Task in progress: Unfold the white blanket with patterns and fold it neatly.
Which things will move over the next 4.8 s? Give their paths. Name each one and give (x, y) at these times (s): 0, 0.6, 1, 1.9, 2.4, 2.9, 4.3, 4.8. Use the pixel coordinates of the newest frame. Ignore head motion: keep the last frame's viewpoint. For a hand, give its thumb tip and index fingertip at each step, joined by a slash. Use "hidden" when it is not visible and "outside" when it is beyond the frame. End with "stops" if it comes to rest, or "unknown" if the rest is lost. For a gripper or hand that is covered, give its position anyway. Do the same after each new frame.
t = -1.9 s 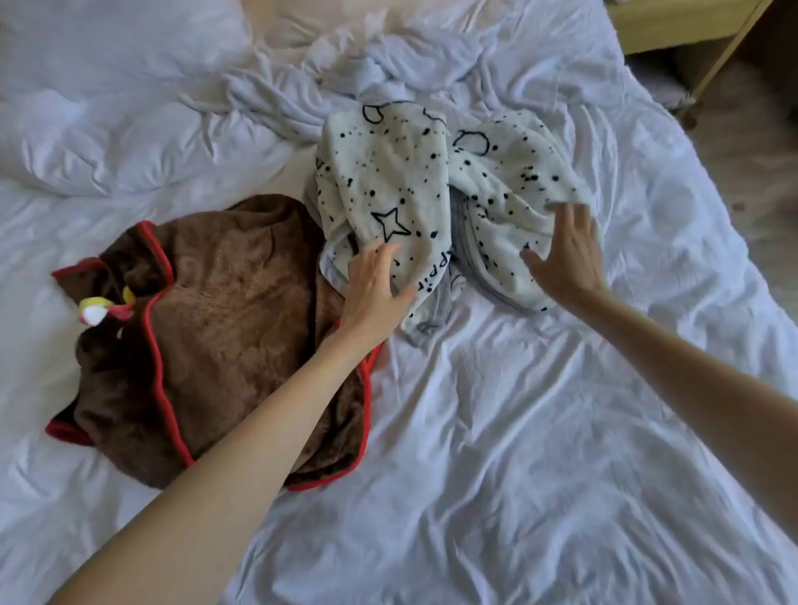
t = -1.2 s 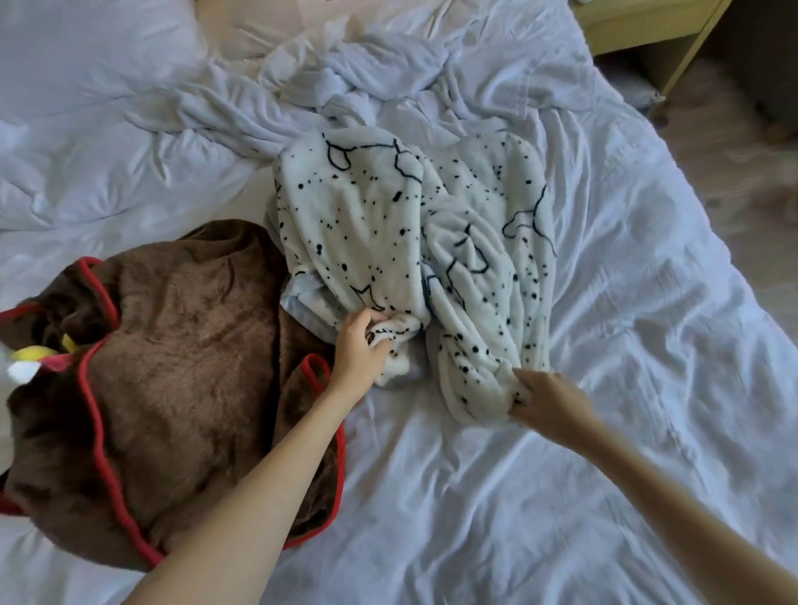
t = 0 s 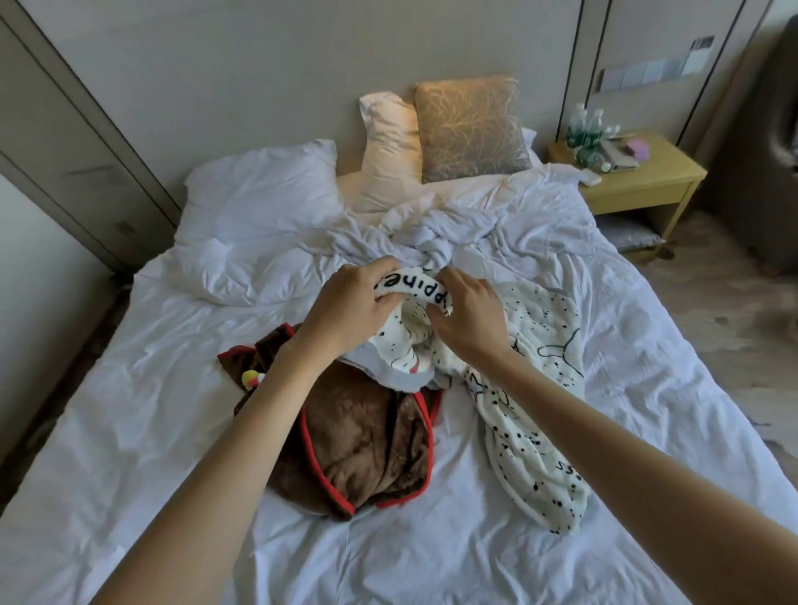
white patterned blanket with grey trim: (480, 362) (402, 332) (427, 355) (452, 337) (458, 357) (481, 406) (484, 408) (471, 362)
left hand: (400, 292)/(401, 273) (143, 194)/(101, 228) (253, 256)/(263, 237) (211, 146)/(234, 144) (331, 285)/(322, 244) (386, 218)/(403, 210) (425, 224)/(418, 261) (292, 225)/(299, 259)
right hand: (433, 304)/(438, 291) (478, 266)/(473, 255) (428, 223)/(422, 230) (488, 338)/(505, 326) (539, 231)/(504, 230) (445, 281)/(472, 274) (461, 324)/(467, 310) (557, 357)/(601, 356)

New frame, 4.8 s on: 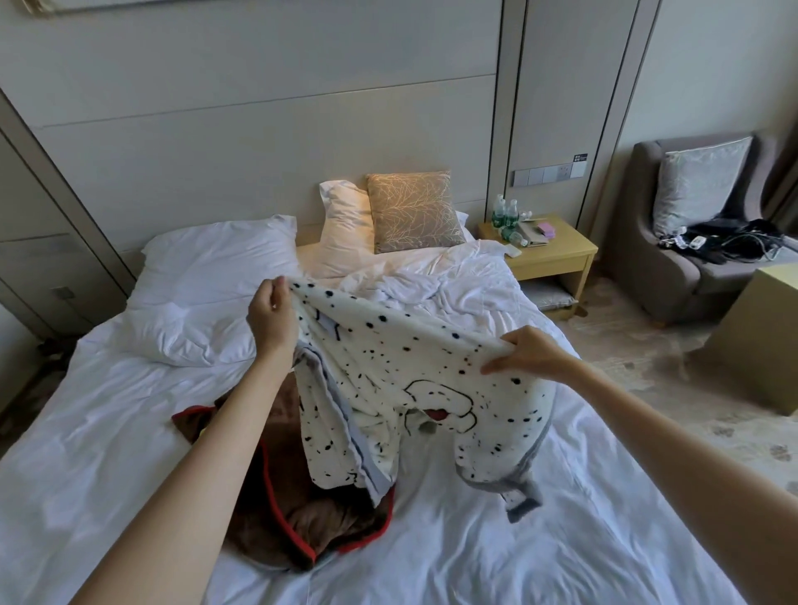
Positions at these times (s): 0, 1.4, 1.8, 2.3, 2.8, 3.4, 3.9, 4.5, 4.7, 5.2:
white patterned blanket with grey trim: (418, 380) (416, 405) (419, 410) (421, 405) (416, 408) (394, 396) (384, 363) (402, 382) (407, 382) (439, 363)
left hand: (281, 281)/(287, 306) (344, 337)/(309, 347) (365, 303)/(370, 314) (378, 301)/(394, 301) (375, 300)/(380, 305) (326, 277)/(312, 302) (264, 255)/(260, 275) (353, 247)/(349, 252) (352, 252)/(342, 257) (424, 358)/(400, 344)
right hand: (479, 374)/(507, 370) (411, 328)/(416, 328) (393, 292)/(391, 292) (394, 296)/(411, 296) (386, 322)/(380, 306) (386, 372)/(372, 359) (396, 277)/(391, 230) (368, 304)/(365, 282) (360, 283)/(381, 284) (393, 224)/(413, 235)

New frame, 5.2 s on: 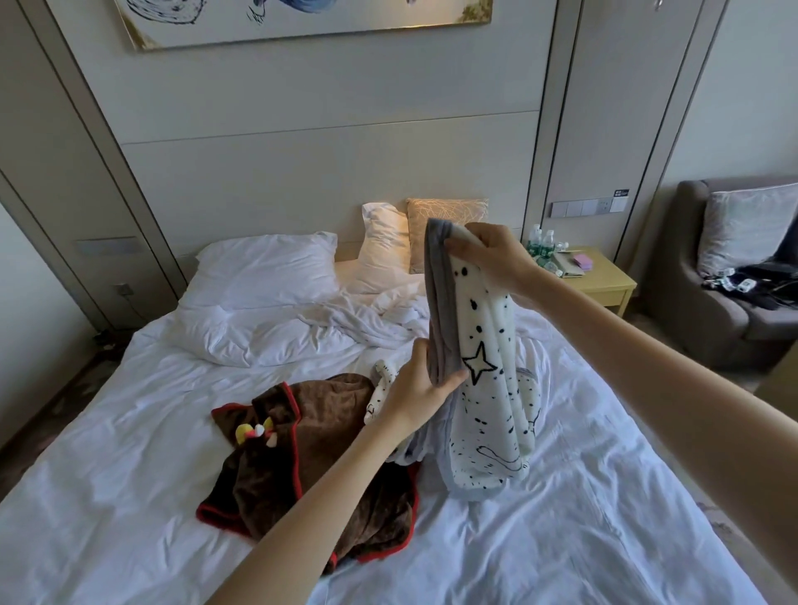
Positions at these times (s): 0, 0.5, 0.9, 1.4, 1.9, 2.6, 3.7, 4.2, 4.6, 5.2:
white patterned blanket with grey trim: (480, 374) (507, 316) (519, 238) (561, 228) (508, 519) (502, 551) (484, 494) (478, 492) (477, 507) (446, 469)
left hand: (465, 369)/(441, 355) (442, 326)/(433, 327) (392, 99)/(395, 115) (418, 2)/(423, 25) (394, 391)/(409, 394) (494, 327)/(488, 325) (423, 261)/(424, 266) (406, 295)/(393, 305) (513, 355)/(480, 345) (423, 278)/(393, 288)
right hand: (448, 244)/(465, 255) (556, 128)/(558, 143) outside outside (576, 282)/(577, 291) (508, 335)/(526, 324) (540, 439)/(556, 443) (558, 358)/(566, 362) (521, 355)/(544, 360) (547, 439)/(554, 416)

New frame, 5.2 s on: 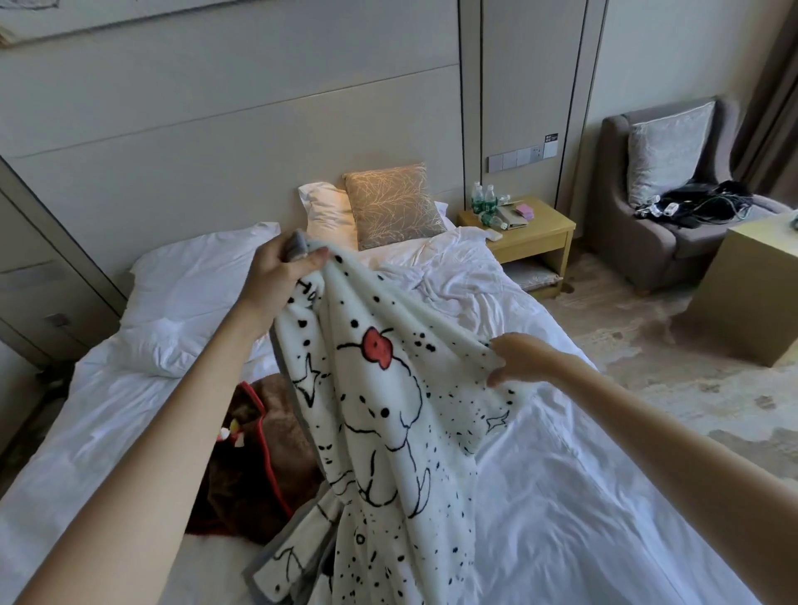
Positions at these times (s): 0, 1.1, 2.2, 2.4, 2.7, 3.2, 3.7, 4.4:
white patterned blanket with grey trim: (387, 430) (402, 456) (402, 457) (397, 422) (378, 385) (347, 216) (412, 150) (423, 56)
left hand: (328, 250)/(295, 266) (332, 331)/(325, 327) (385, 300)/(388, 303) (341, 263)/(352, 263) (273, 221)/(284, 219) outside outside unknown
right hand: (484, 383)/(490, 360) (487, 302)/(488, 291) (448, 356)/(449, 334) (472, 367)/(474, 333) (487, 308)/(504, 297) outside outside unknown

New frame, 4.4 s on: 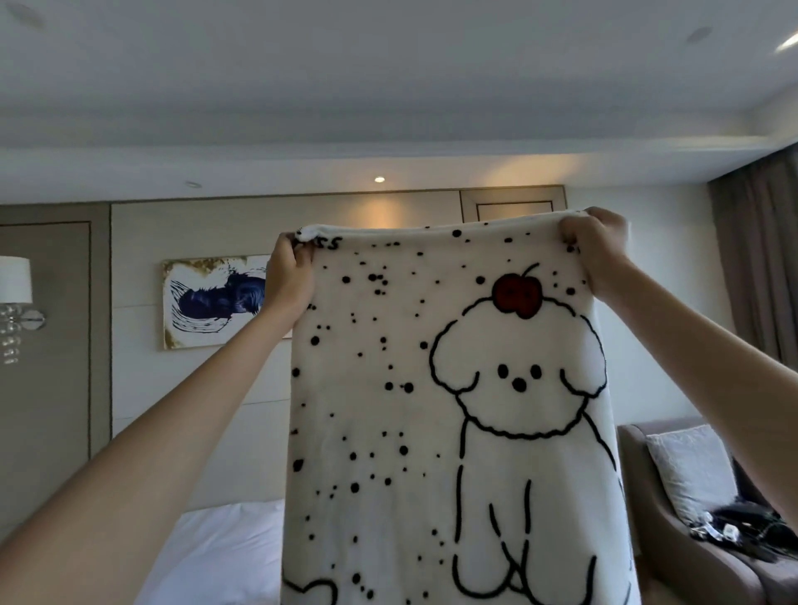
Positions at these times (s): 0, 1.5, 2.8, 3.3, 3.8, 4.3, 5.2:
white patterned blanket with grey trim: (451, 418) (461, 550) outside outside outside outside outside
left hand: (302, 240)/(307, 241) (341, 505)/(349, 496) unknown
right hand: (566, 238)/(574, 233) (573, 503)/(571, 487) unknown

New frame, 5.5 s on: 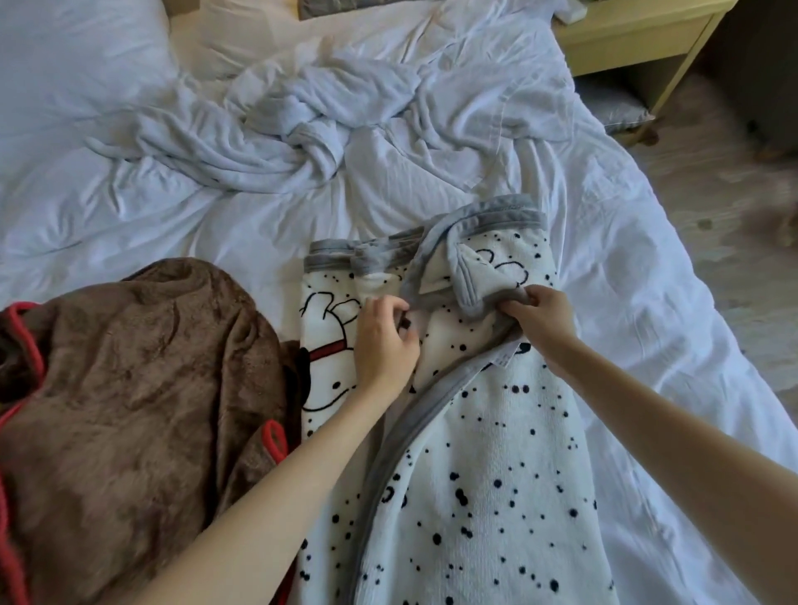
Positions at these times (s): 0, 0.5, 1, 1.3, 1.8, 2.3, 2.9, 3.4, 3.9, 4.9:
white patterned blanket with grey trim: (455, 430) (458, 421) (464, 418) (461, 418) (451, 407) (438, 402) (440, 394) (432, 389) (437, 396) (432, 401)
left hand: (410, 325)/(405, 309) (517, 335)/(521, 311) (437, 300)/(424, 281) (401, 294)/(386, 307) (343, 216)/(329, 242) (346, 213)/(383, 231) (416, 213)/(425, 204) (350, 205)/(350, 172) (348, 215)/(335, 193) (318, 250)/(304, 263)
right hand: (505, 305)/(511, 311) (482, 268)/(485, 258) (579, 286)/(585, 290) (567, 271)/(577, 260) (572, 212)/(582, 207) (383, 248)/(377, 241) (473, 271)/(450, 235) (466, 253)/(447, 228) (510, 247)/(532, 218) (478, 205)/(503, 221)

